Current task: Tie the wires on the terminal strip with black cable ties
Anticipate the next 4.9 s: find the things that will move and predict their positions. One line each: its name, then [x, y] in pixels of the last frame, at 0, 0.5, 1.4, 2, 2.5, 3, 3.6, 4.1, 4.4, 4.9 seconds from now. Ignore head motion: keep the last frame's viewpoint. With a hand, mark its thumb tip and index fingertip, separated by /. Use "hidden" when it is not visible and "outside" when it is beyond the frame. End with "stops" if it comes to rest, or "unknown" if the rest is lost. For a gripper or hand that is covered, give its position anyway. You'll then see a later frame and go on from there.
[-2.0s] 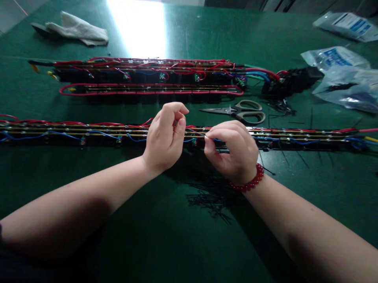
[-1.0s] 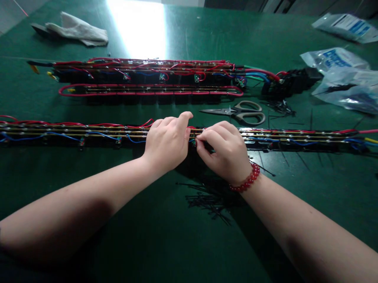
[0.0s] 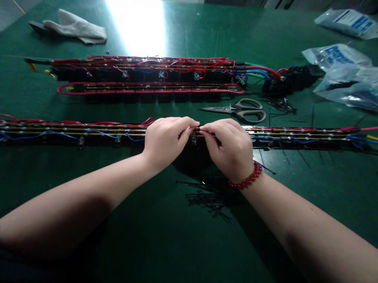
black cable tie: [197, 129] [198, 129] [199, 130] [200, 127] [201, 130] [201, 133] [199, 131] [199, 127] [195, 117] [193, 115]
left hand: [191, 125]/[196, 126] [190, 126]/[200, 127] [193, 126]/[198, 130] [194, 125]/[197, 128] [199, 130]/[200, 131] [193, 133]/[198, 133] [195, 131]/[198, 130] [193, 125]/[194, 129] [193, 119]/[194, 122] [190, 118]/[191, 118]
right hand: [203, 131]/[200, 132] [203, 131]/[200, 129] [203, 130]/[201, 131] [207, 131]/[204, 131] [207, 133]/[200, 134] [207, 140]/[209, 143] [206, 131]/[198, 136] [207, 128]/[204, 130] [201, 131]/[195, 125] [201, 131]/[194, 126]

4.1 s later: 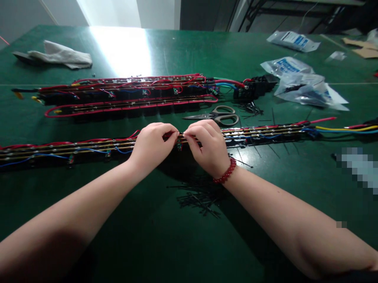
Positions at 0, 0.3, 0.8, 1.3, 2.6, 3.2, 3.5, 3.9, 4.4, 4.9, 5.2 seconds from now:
black cable tie: [180, 134] [176, 126] stops
black cable tie: hidden hidden hidden hidden [175, 151] [175, 148] [186, 133] [185, 132] [185, 136] [181, 139] [180, 141]
left hand: [176, 133]/[177, 136] [175, 128]/[176, 130] [172, 128]/[173, 127] [172, 171]/[178, 172] [167, 149]/[171, 155] [170, 147]/[171, 153] [173, 145]/[171, 138] [174, 147]/[173, 139] [173, 146]/[181, 140] [175, 148]/[179, 150] [175, 150]/[178, 149]
right hand: [186, 135]/[185, 136] [184, 138]/[178, 133] [184, 137]/[178, 134] [184, 137]/[178, 135] [179, 153]/[178, 155] [178, 150]/[177, 151] [188, 129]/[189, 131] [188, 125]/[191, 127] [184, 132]/[187, 124] [181, 136]/[183, 135] [183, 137]/[181, 138]

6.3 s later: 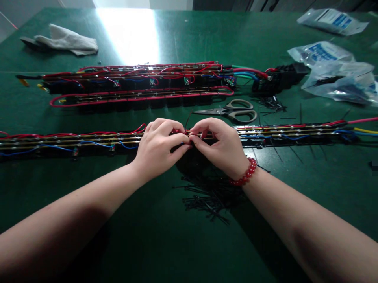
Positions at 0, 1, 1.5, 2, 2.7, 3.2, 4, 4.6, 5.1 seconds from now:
scissors with grey-black handles: [225, 112] [225, 112] [225, 112] [225, 112] [225, 112] [225, 112] [225, 112] [224, 110] [301, 59]
black cable tie: [190, 138] [190, 140] [190, 140] [191, 141] [188, 145] [185, 146] [190, 154] hidden hidden
left hand: [188, 143]/[187, 142] [184, 141]/[185, 143] [184, 142]/[185, 144] [184, 140]/[186, 144] [186, 143]/[187, 144] [186, 142]/[182, 147] [190, 159]/[186, 161] stops
right hand: [192, 136]/[191, 134] [196, 137]/[203, 139] [195, 137]/[202, 140] [194, 138]/[205, 144] [194, 145]/[192, 155] [187, 146]/[186, 148] [203, 137]/[193, 138] [236, 113]/[236, 106] [276, 87]/[276, 98]

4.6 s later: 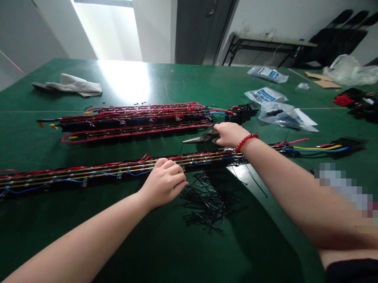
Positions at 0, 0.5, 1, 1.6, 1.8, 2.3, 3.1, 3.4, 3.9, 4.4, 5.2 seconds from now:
scissors with grey-black handles: [207, 138] [242, 116] [215, 193] [194, 183] [192, 181] [191, 198] [219, 170] [224, 171] [246, 167] [245, 166] [281, 163]
left hand: [188, 181]/[182, 182] [187, 181]/[183, 182] [181, 147]/[180, 141] [182, 141]/[180, 143] [182, 141]/[180, 143] [179, 139]/[178, 140] [181, 144]/[184, 146] stops
right hand: [215, 139]/[215, 134] [233, 130]/[236, 134] [216, 193]/[216, 222] [197, 183]/[200, 208] [194, 178]/[198, 202] [195, 195]/[203, 227] [218, 164]/[226, 183] [226, 165]/[236, 191] [245, 163]/[249, 178] [245, 163]/[256, 181] [282, 165]/[288, 177]

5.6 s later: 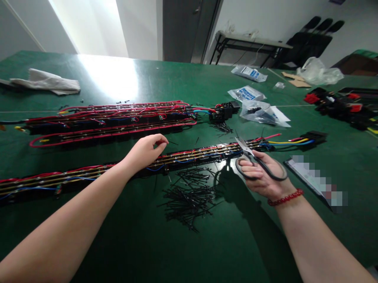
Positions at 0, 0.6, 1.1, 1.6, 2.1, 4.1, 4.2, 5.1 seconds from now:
scissors with grey-black handles: [250, 155] [258, 151] [268, 152] [274, 148] [285, 179] hidden hidden [272, 175]
right hand: [249, 154]/[253, 162] [253, 152]/[263, 162] [267, 150]/[268, 156] [267, 146]/[276, 157] [283, 180]/[286, 191] unknown

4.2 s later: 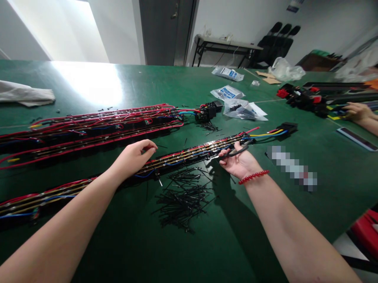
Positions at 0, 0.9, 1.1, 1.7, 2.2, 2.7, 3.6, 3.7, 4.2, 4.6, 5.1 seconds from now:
scissors with grey-black handles: hidden [254, 166] [255, 172] [242, 164] [242, 169] [229, 179] [224, 175] [225, 175] [225, 176] [203, 187] [200, 183]

